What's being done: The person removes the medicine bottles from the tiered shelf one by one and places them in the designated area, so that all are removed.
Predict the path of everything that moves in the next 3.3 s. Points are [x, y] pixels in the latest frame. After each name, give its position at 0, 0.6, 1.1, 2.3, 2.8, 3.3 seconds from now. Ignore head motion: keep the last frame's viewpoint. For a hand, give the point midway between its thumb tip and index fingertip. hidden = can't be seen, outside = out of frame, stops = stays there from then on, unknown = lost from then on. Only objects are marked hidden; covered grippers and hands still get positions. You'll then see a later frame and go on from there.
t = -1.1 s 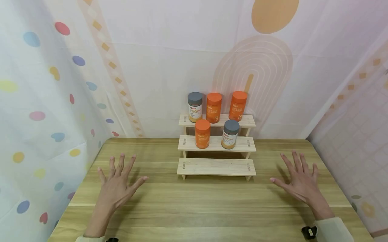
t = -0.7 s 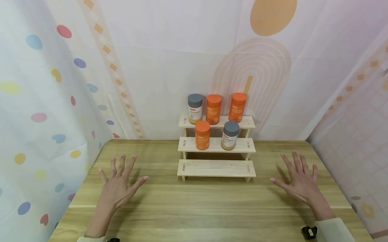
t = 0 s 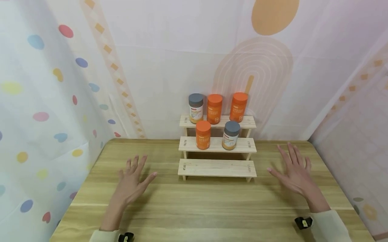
left hand: [142, 162] [155, 159] [163, 157] [173, 161] stops
right hand: [263, 155] [256, 146] [252, 138] [242, 120] [239, 111] [233, 104]

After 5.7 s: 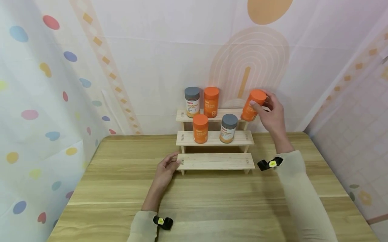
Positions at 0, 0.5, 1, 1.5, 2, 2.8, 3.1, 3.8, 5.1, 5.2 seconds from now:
orange medicine bottle: [253, 106] [264, 108] [270, 115] [268, 125] [267, 134] [267, 137] stops
right hand: [245, 96] [256, 99] [262, 105] [260, 117] [259, 126] [260, 130] [260, 130] [260, 125] [246, 114] [243, 113]

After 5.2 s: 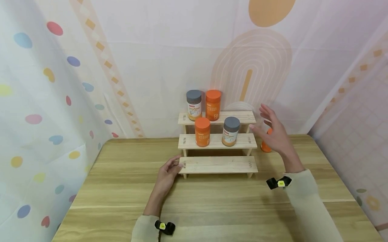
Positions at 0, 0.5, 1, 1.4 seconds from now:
right hand: [246, 115] [235, 111] [227, 108] [222, 105]

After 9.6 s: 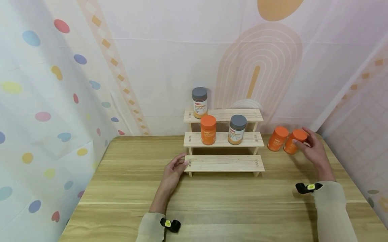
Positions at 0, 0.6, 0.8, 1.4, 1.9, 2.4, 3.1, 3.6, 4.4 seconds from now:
right hand: [287, 132] [287, 129] [285, 129] [279, 126] [265, 125] [251, 123] [237, 117] [228, 112] [219, 103]

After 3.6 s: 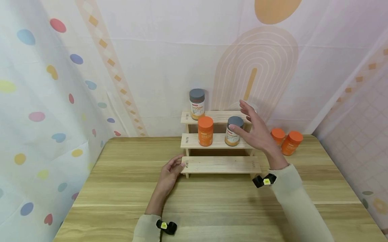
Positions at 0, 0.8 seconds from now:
right hand: [225, 113] [217, 104]

